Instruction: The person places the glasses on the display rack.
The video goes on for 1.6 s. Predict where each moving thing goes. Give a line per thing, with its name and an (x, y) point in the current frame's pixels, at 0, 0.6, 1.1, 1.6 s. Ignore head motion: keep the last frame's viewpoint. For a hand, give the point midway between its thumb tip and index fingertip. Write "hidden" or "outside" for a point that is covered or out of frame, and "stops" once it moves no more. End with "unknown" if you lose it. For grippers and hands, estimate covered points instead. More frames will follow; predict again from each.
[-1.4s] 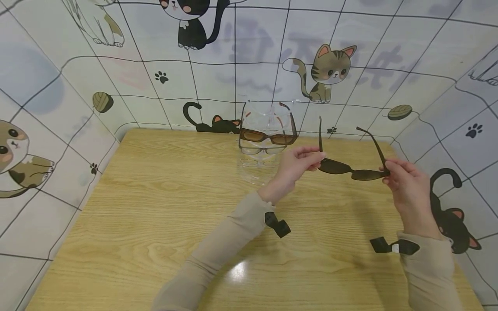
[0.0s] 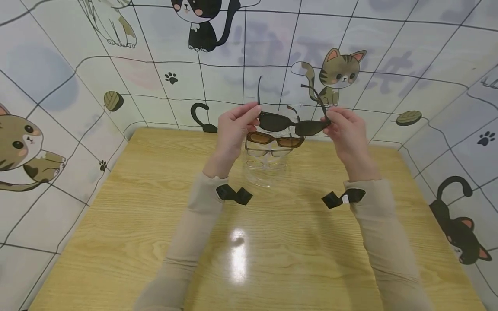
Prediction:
black sunglasses: (293, 124) (280, 119) stops
left hand: (263, 106) (252, 103) stops
right hand: (329, 111) (314, 106) stops

